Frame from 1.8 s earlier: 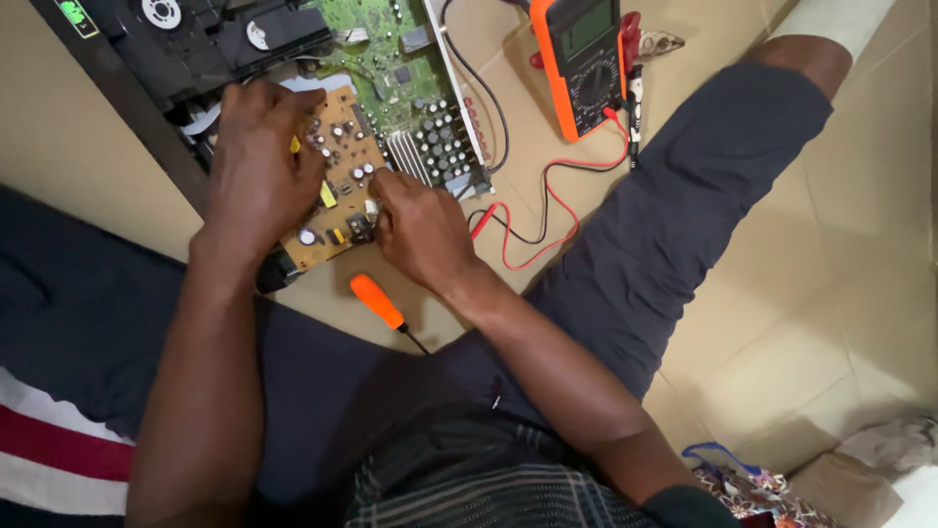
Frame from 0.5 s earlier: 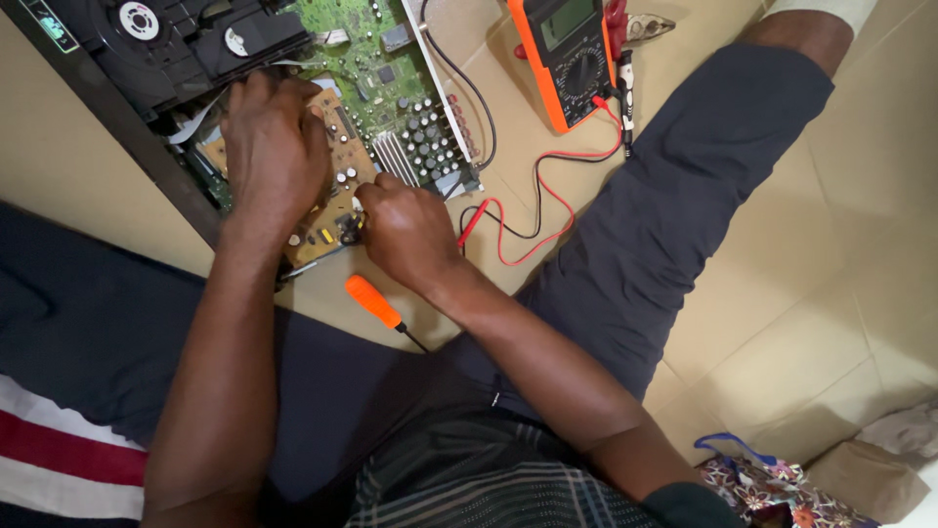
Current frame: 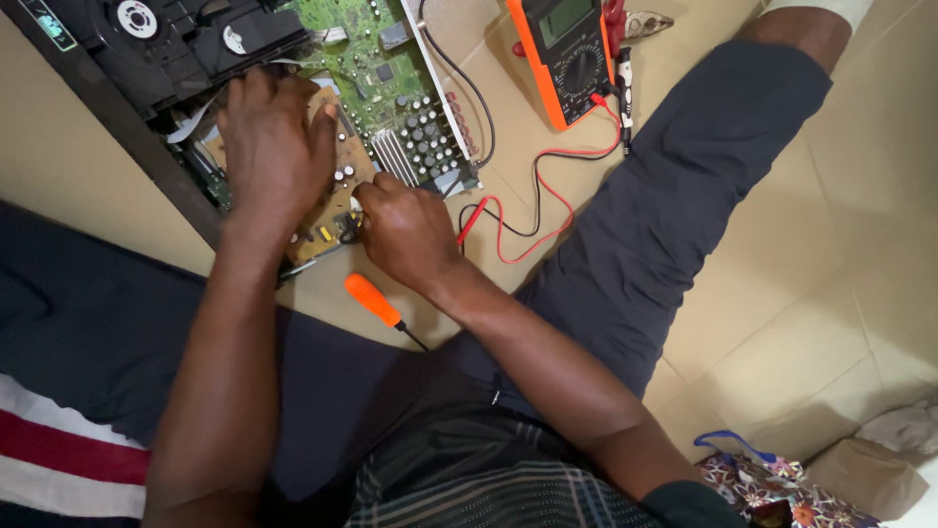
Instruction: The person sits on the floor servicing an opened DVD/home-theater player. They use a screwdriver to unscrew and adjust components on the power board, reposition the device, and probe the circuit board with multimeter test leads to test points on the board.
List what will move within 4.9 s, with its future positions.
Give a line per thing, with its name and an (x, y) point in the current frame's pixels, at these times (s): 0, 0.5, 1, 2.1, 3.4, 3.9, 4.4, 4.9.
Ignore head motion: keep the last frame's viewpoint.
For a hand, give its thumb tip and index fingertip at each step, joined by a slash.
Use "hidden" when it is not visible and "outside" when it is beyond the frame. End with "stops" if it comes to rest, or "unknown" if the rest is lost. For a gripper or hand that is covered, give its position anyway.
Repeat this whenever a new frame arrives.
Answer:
brown power circuit board: (290, 176) (289, 177) (288, 177) (291, 179) (287, 178) (277, 181) (280, 172) (269, 170)
left hand: (330, 112)/(308, 86) (299, 121)/(309, 94) (304, 119)/(310, 92) (313, 113)/(308, 80) (342, 128)/(323, 77) (344, 108)/(319, 76) (346, 119)/(340, 83) (232, 224)/(178, 196)
right hand: (371, 219)/(368, 211) (376, 220)/(367, 208) (369, 217)/(366, 209) (370, 209)/(364, 199) (368, 212)/(352, 187) (359, 247)/(348, 194) (361, 273)/(351, 188) (407, 228)/(400, 185)

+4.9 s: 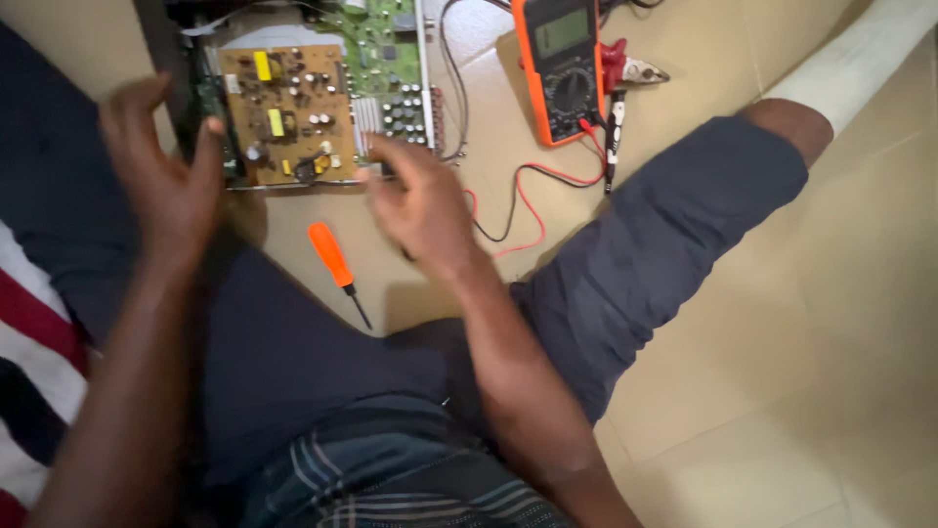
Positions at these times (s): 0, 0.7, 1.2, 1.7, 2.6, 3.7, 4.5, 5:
opened DVD player: (293, 37) (294, 37) (288, 41) (267, 30) (287, 17) (313, 17) (291, 3) (293, 2)
brown power circuit board: (289, 117) (289, 117) (289, 117) (289, 117) (289, 117) (289, 117) (200, 38) (191, 36)
left hand: (210, 132)/(169, 87) (284, 196)/(260, 175) (249, 180)/(220, 182) (318, 204)/(262, 169) (225, 186)/(209, 134) (234, 181)/(218, 130) (223, 181)/(210, 122) (228, 179)/(215, 122)
right hand: (364, 179)/(370, 139) (398, 63)/(417, 39) (389, 95)/(405, 68) (344, 107)/(388, 92) (338, 172)/(341, 127) (262, 28)/(245, 17) (268, 33)/(259, 37) (274, 34)/(270, 39)

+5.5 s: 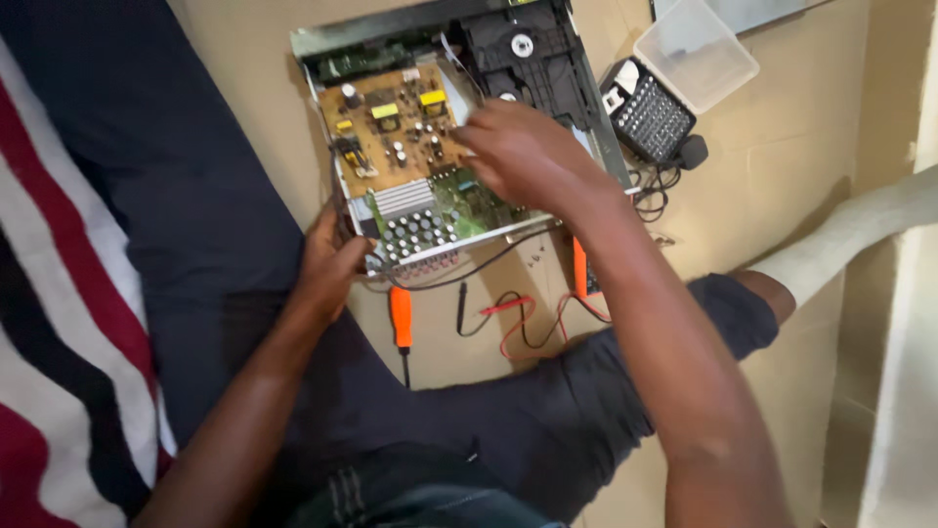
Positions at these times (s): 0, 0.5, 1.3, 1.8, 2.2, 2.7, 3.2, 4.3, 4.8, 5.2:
opened DVD player: (462, 125) (453, 127) (447, 128) (448, 122) (451, 124) (461, 128) (480, 145) stops
orange multimeter: (585, 267) (611, 254) (606, 242) (613, 251) (617, 248) (628, 244) (629, 248) (624, 255) stops
screwdriver bit case with clear lid: (671, 88) (671, 88) (671, 88) (671, 88) (671, 88) (671, 88) (671, 88) (658, 108) (662, 109) (666, 109)
left hand: (369, 243)/(359, 188) (365, 239)/(357, 189) (375, 239)/(373, 211) (401, 234)/(387, 205) (407, 232)/(394, 208) (422, 250)/(398, 216) (438, 255)/(432, 255) (430, 223)/(434, 213) (430, 220)/(433, 211) (406, 198)/(408, 176)
right hand: (478, 155)/(462, 138) (611, 281)/(652, 259) (582, 260)/(652, 222) (591, 271)/(658, 229) (596, 272)/(660, 228) (601, 260)/(670, 226) (599, 256)/(675, 229) (681, 150)/(698, 82) unknown

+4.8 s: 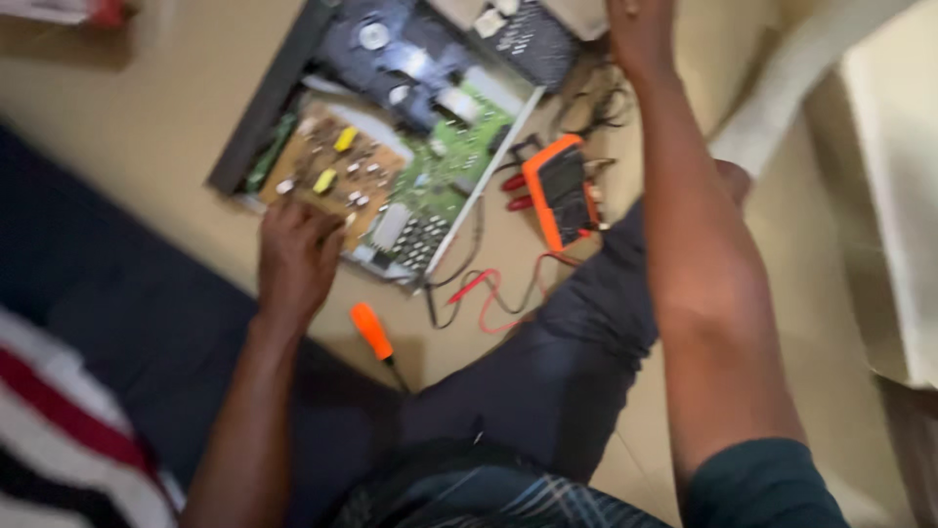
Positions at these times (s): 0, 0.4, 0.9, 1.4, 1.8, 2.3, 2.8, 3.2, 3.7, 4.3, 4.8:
brown power circuit board: (334, 173) (334, 173) (334, 173) (334, 173) (283, 176) (267, 173) (257, 175) (259, 175) (265, 175) (269, 173) (273, 171)
left hand: (340, 231)/(339, 221) (308, 219)/(299, 198) (295, 215)/(288, 196) (306, 228)/(299, 214) (320, 246)/(312, 225) (324, 252)/(316, 216) (242, 213)/(232, 188) (262, 214)/(235, 182) (259, 210)/(243, 185) (247, 217)/(242, 187) (264, 216)/(251, 192)

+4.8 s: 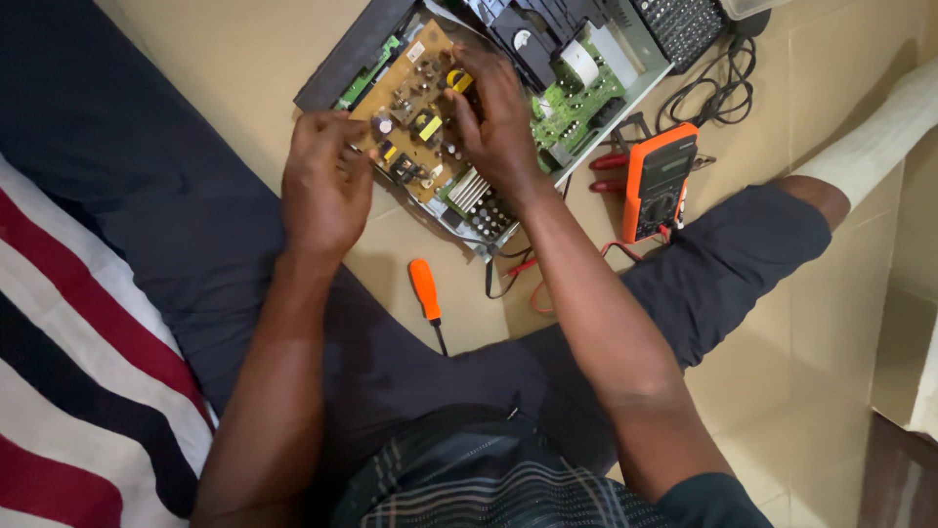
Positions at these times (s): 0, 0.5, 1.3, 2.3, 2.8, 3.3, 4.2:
left hand: (368, 155)/(363, 126) (403, 190)/(400, 160) (403, 182)/(396, 171) stops
right hand: (448, 91)/(457, 49) (443, 86)/(453, 38) (439, 94)/(444, 58) (444, 97)/(435, 51) (436, 96)/(430, 64) (483, 76)/(485, 50) (431, 98)/(413, 57)

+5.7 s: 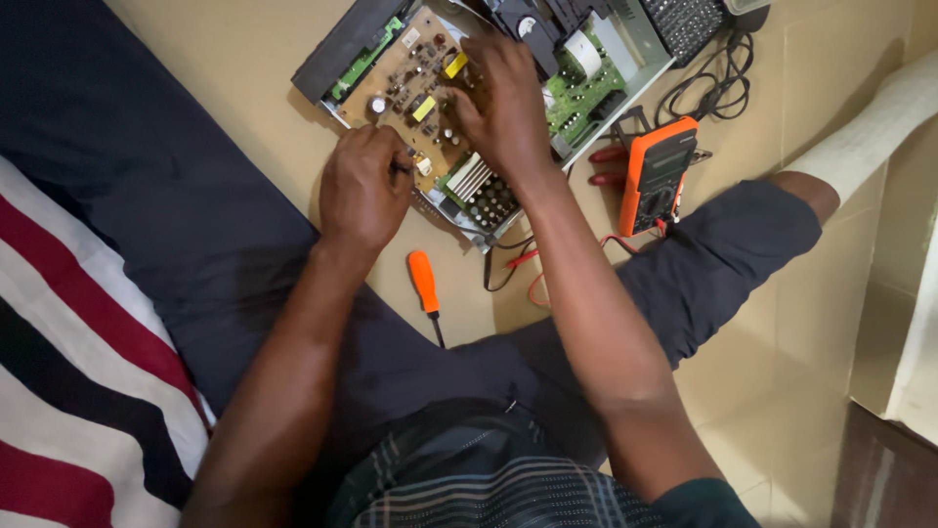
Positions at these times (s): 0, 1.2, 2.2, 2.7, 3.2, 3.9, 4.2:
left hand: (401, 168)/(398, 158) (400, 167)/(399, 158) (425, 183)/(417, 169) outside outside (511, 150)/(520, 136) (500, 128)/(508, 115)
right hand: (454, 94)/(468, 45) (527, 124)/(528, 116) (559, 232)/(552, 239) (570, 247)/(571, 241) (572, 250)/(572, 243) (555, 226)/(556, 219) (554, 215)/(557, 209)

